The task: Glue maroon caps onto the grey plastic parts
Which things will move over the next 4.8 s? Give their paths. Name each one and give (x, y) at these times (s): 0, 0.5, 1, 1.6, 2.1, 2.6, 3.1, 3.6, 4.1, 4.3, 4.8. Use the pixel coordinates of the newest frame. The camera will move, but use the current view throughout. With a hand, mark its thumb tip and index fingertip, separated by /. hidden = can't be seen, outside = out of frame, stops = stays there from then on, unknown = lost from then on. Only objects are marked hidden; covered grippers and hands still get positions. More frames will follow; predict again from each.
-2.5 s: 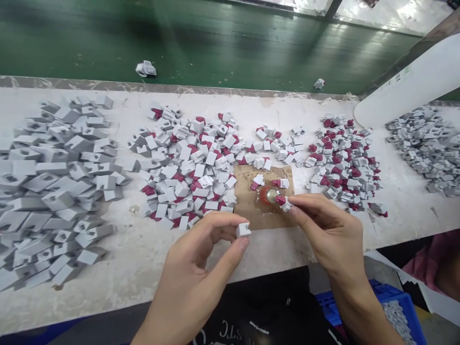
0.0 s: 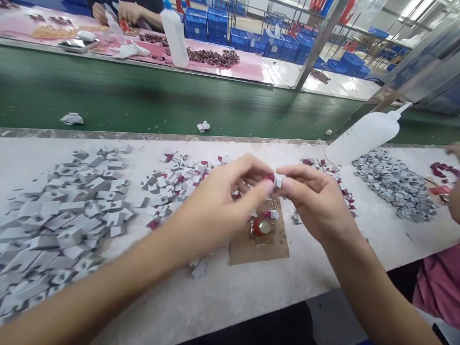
grey piece with maroon cap: (276, 180) (291, 242) (279, 233) (273, 234) (274, 234) (288, 232) (281, 237) (277, 243) (204, 139) (223, 122) (183, 132)
grey plastic housing: hidden hidden (143, 228) (184, 241) (207, 243) (276, 227) (275, 232) (274, 243) (190, 143) (217, 125) (178, 132)
grey piece with maroon cap: (328, 132) (328, 132) (328, 132) (328, 132) (328, 132) (328, 132) (328, 132) (328, 132) (281, 131) (270, 131) (251, 131)
left hand: (266, 173)/(272, 172) (146, 244)/(139, 233) (149, 233)/(137, 222) (195, 243)/(191, 229) (211, 249)/(211, 234) (279, 235)/(280, 226) (277, 238)/(280, 231) (272, 245)/(276, 242) (257, 232)/(259, 221) (263, 244)/(269, 238) (259, 247)/(265, 243)
right hand: (278, 182)/(277, 175) (293, 251)/(292, 239) (286, 238)/(281, 229) (281, 239)/(278, 231) (282, 238)/(281, 230) (297, 233)/(296, 222) (286, 239)/(282, 229) (274, 244)/(272, 238) (254, 139)/(253, 135) (244, 124)/(242, 123) (247, 129)/(251, 126)

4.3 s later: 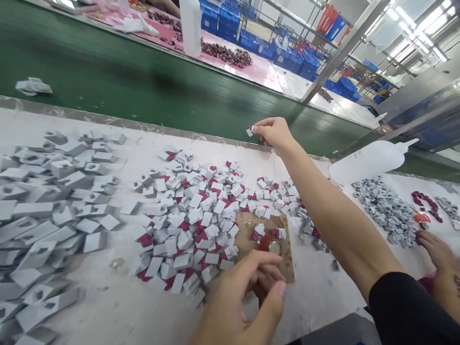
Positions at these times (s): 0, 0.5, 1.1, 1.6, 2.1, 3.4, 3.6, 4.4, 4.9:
grey piece with maroon cap: (253, 129) (207, 134) stops
grey plastic housing: (249, 132) (202, 133) stops
grey piece with maroon cap: (275, 144) (258, 137) (253, 149) (272, 322) (305, 278) (297, 261) (294, 261) (290, 262) (324, 287)
grey plastic housing: hidden hidden hidden hidden hidden (228, 325) (226, 332) (223, 335) (286, 282)
left hand: (283, 276)/(285, 266) (279, 280)/(283, 274) (231, 262)/(226, 239) (275, 337)/(277, 333) (52, 311)/(28, 321) (213, 340)/(231, 318) outside/(226, 341) (225, 342)/(235, 328) (293, 286)/(297, 281)
right hand: (256, 130)/(254, 128) (257, 136)/(260, 133) (245, 150)/(247, 147) (283, 329)/(278, 314) (307, 288)/(305, 270) (298, 264)/(295, 254) (297, 265)/(294, 257) (293, 264)/(291, 258) (325, 284)/(323, 271)

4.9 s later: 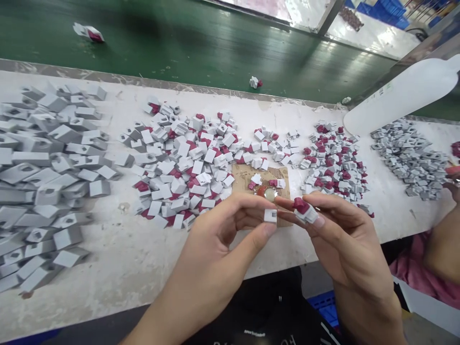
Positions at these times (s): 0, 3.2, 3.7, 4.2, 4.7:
grey piece with maroon cap: (305, 211) (188, 66) stops
grey plastic housing: (270, 216) (181, 68) stops
grey piece with maroon cap: (255, 82) (296, 203) (283, 199) (286, 199) (309, 196)
grey plastic housing: hidden (161, 239) (227, 259) (248, 237) (282, 198)
left hand: (276, 218)/(280, 213) (153, 253)/(162, 228) (215, 269)/(236, 255) (241, 241)/(255, 235) (290, 202)/(296, 195)
right hand: (309, 213)/(307, 200) (299, 212)/(298, 200) (287, 208)/(283, 198) (289, 207)/(287, 195) (312, 200)/(307, 190)

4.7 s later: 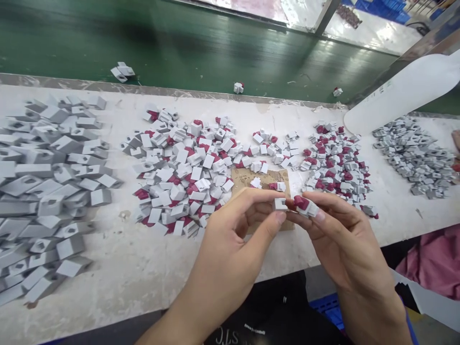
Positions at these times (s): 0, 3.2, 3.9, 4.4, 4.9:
grey piece with maroon cap: (306, 206) (98, 87) stops
grey plastic housing: (281, 204) (89, 87) stops
grey piece with maroon cap: (238, 88) (287, 204) (283, 210) (290, 224) (286, 216)
left hand: (289, 208)/(295, 201) (165, 262)/(172, 258) (227, 332)/(240, 338) (226, 285)/(239, 272) (220, 278)/(231, 256)
right hand: (311, 206)/(306, 196) (291, 211)/(286, 204) (291, 211)/(295, 203) (292, 216)/(296, 208) (285, 212)/(287, 204)

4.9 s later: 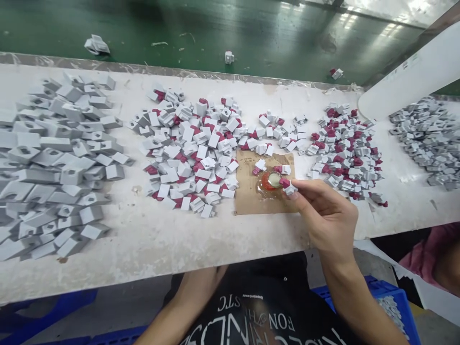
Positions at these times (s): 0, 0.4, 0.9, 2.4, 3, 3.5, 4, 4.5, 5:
grey piece with maroon cap: (287, 187) (295, 178) (299, 176) (306, 175) hidden hidden hidden hidden hidden
grey plastic housing: hidden (233, 268) (229, 265) (288, 171) outside hidden hidden hidden hidden
grey piece with maroon cap: (229, 58) (229, 58) (229, 58) (229, 58) (229, 58) (225, 9) outside hidden hidden
grey piece with maroon cap: (336, 73) (336, 73) (336, 73) (336, 73) (256, 47) (271, 63) (348, 135) (351, 155) (313, 204)
left hand: (223, 255)/(234, 236) (227, 269)/(236, 257) (226, 259)/(233, 253) (287, 183)/(293, 180) (177, 61)/(181, 65) (115, 31)/(93, 14) (220, 43)/(232, 44) (321, 120)/(337, 124) (327, 208)/(327, 202)
right hand: (288, 191)/(290, 183) (288, 188)/(288, 180) (289, 191)/(286, 183) (292, 186)/(293, 174) (253, 67)/(250, 60) (260, 59)/(261, 62) (349, 111)/(349, 126) (366, 144)/(355, 147) (328, 218)/(323, 201)

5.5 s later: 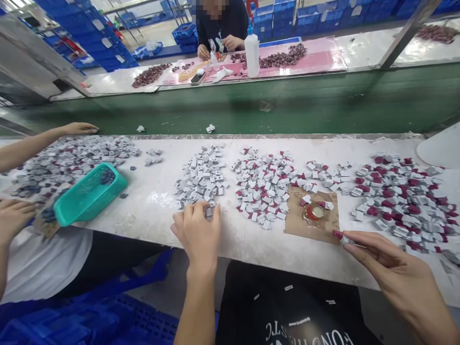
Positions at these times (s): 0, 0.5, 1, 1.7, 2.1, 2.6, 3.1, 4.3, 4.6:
grey piece with maroon cap: (341, 237) (342, 215) (328, 211) (341, 193) (334, 187) (324, 148) (275, 122) (254, 121) (254, 121)
grey plastic housing: hidden (217, 204) (242, 219) (317, 187) (327, 179) (327, 136) (274, 119) (250, 123) (250, 123)
grey piece with maroon cap: hidden hidden (375, 120) (375, 120) (375, 120) (375, 120) (352, 121) (327, 216) (329, 214)
left hand: (213, 205)/(210, 206) (221, 203)/(221, 200) (244, 225)/(239, 224) (320, 198)/(319, 192) (330, 193)/(331, 189) (319, 152)/(322, 144) (274, 124)/(272, 119) (221, 190)/(217, 191) (223, 192)/(222, 189)
right hand: (343, 242)/(343, 238) (346, 222)/(345, 217) (335, 219)/(329, 216) (344, 199)/(342, 193) (334, 192)/(335, 187) (329, 151)/(326, 145) (350, 121)/(344, 125) (335, 226)/(331, 218) (332, 223)/(331, 216)

